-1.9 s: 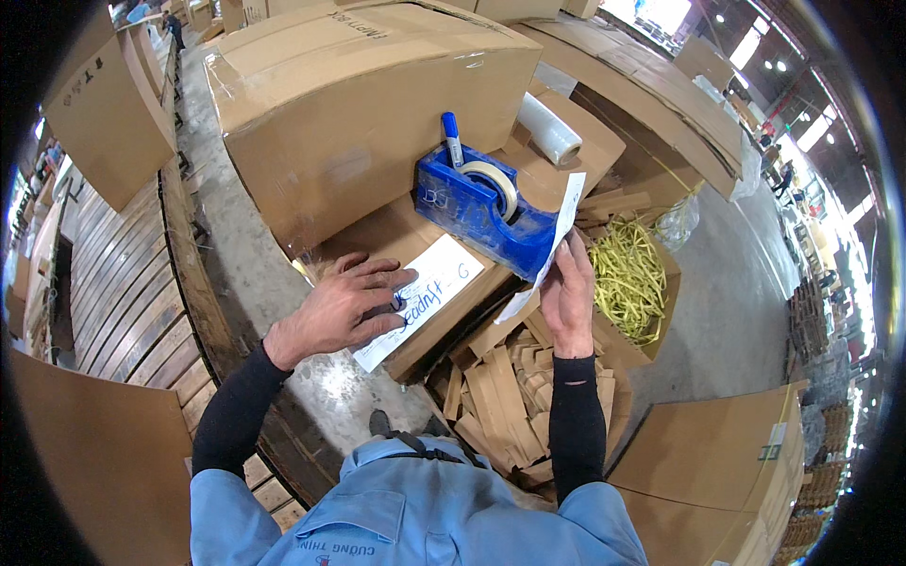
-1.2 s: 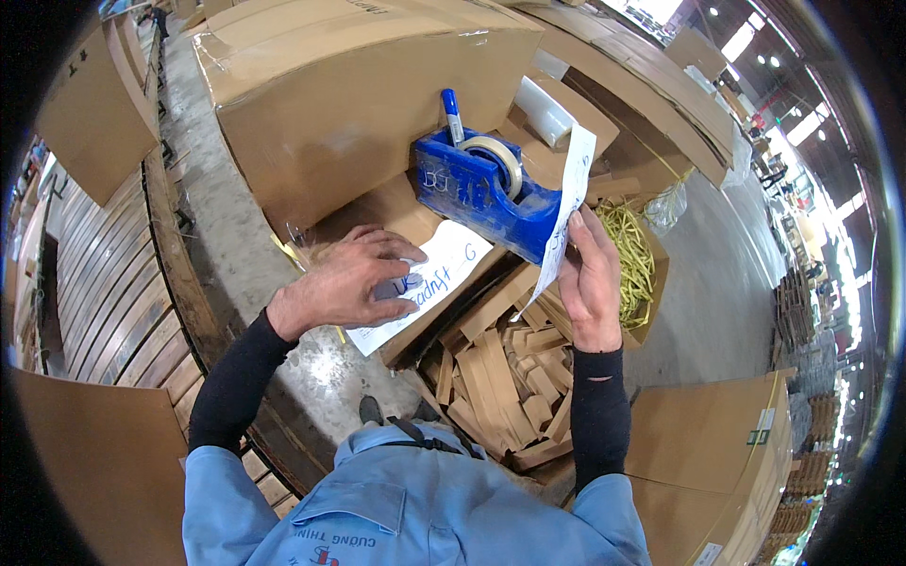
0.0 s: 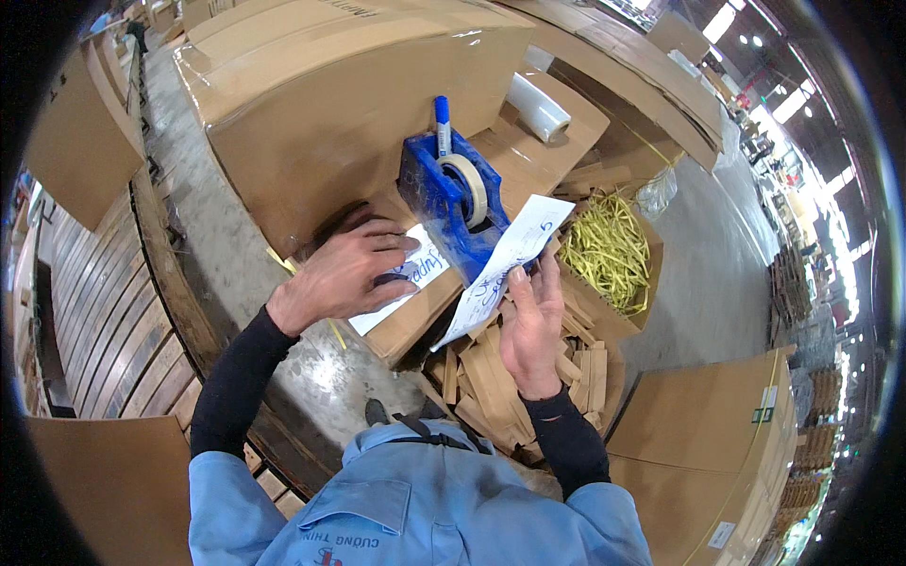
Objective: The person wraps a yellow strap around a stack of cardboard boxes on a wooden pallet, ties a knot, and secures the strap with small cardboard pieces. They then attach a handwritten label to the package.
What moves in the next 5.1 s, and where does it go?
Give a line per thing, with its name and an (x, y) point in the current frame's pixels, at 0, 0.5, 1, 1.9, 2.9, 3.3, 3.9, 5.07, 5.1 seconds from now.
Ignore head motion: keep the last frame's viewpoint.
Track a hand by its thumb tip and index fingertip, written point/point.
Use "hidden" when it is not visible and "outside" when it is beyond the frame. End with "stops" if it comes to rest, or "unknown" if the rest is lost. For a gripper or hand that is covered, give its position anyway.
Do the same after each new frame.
white handwritten label marked 5: (507, 266) (498, 266) (507, 310) (503, 304) (522, 280) (535, 285) (523, 308) (561, 306) (564, 308)
left hand: (406, 292)/(404, 263) (421, 288)/(409, 256) (478, 334)/(463, 324) (484, 225)/(477, 222) (505, 287)/(481, 291) (500, 291)/(477, 299) (497, 280)/(465, 284) (544, 281)/(516, 275) (545, 283)/(518, 277)
right hand: (513, 270)/(531, 237) (527, 255)/(540, 228) (524, 322)/(535, 287) (527, 321)/(508, 324) (526, 305)/(495, 308) (514, 308)/(497, 301) (523, 310)/(504, 308) (551, 300)/(544, 283) (554, 301)/(547, 285)

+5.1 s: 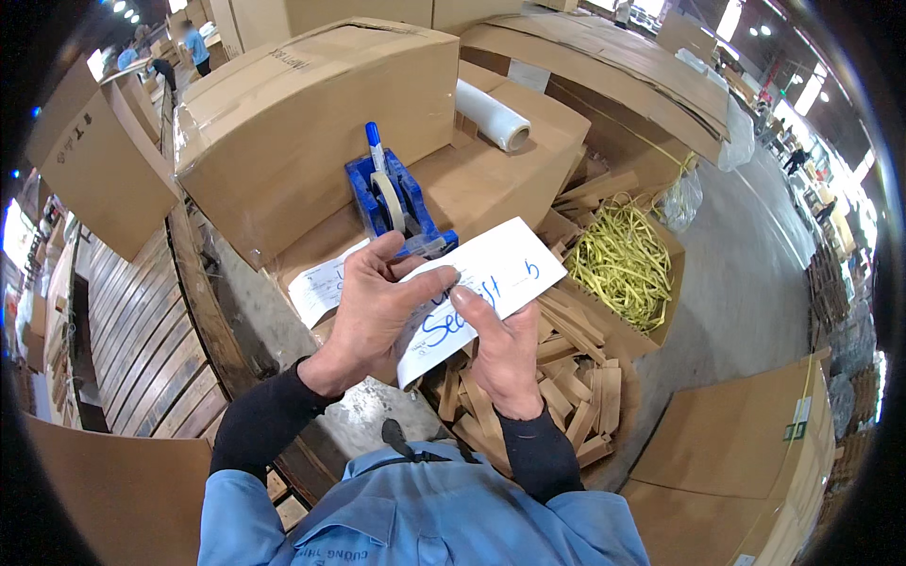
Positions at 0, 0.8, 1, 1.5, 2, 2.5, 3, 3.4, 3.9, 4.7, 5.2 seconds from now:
white handwritten label marked 5: (474, 296) (485, 313) (489, 307) (493, 316) (476, 317) (485, 339) (478, 414) (511, 499) outside outside (704, 487)
left hand: (448, 271)/(419, 266) (442, 269)/(427, 279) (441, 264)/(428, 271) (446, 267)/(427, 282) (444, 280)/(418, 304) (450, 313)/(438, 313) (476, 375)/(454, 370) (500, 466)/(483, 453) (549, 550)/(545, 543) outside (720, 459)/(718, 454)
right hand: (459, 289)/(456, 274) (474, 308)/(469, 291) (470, 310)/(471, 286) (479, 323)/(485, 293) (463, 324)/(464, 306) (464, 351)/(468, 329) (476, 415)/(470, 416) (506, 498)/(500, 486) outside outside (705, 491)/(702, 486)

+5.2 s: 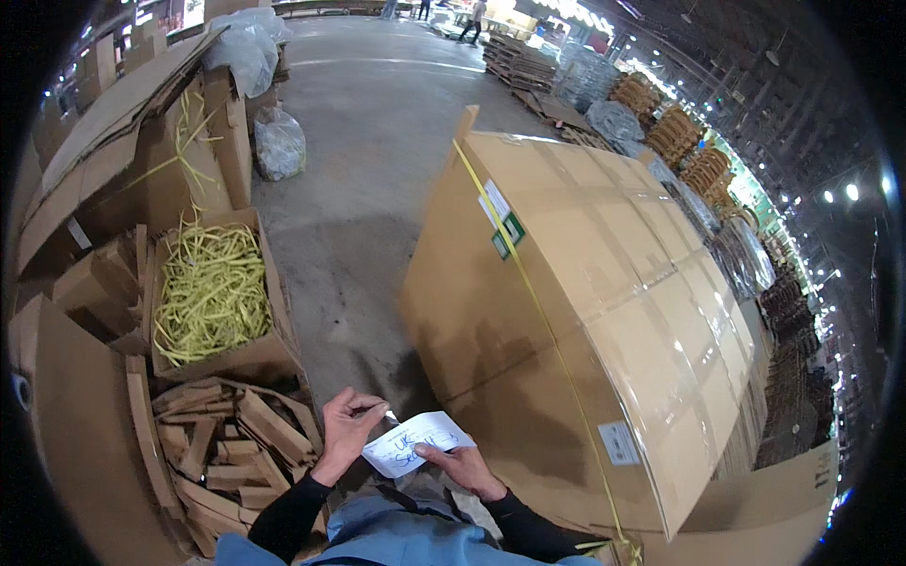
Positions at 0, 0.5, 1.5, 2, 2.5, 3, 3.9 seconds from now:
white handwritten label marked 5: (416, 443) (356, 301) (416, 142) (500, 145) (548, 154) (559, 150) (561, 150)
left hand: (385, 410)/(370, 412) (325, 272)/(317, 276) (420, 117)/(419, 116) (507, 132)/(509, 130) (553, 153)/(555, 146) (558, 153)/(560, 148) (560, 153)/(563, 150)
right hand: (418, 450)/(418, 438) (357, 302)/(355, 303) (411, 140)/(413, 143) (494, 163)/(502, 166) (517, 148)/(523, 156) (546, 143)/(556, 144) (552, 145)/(563, 147)

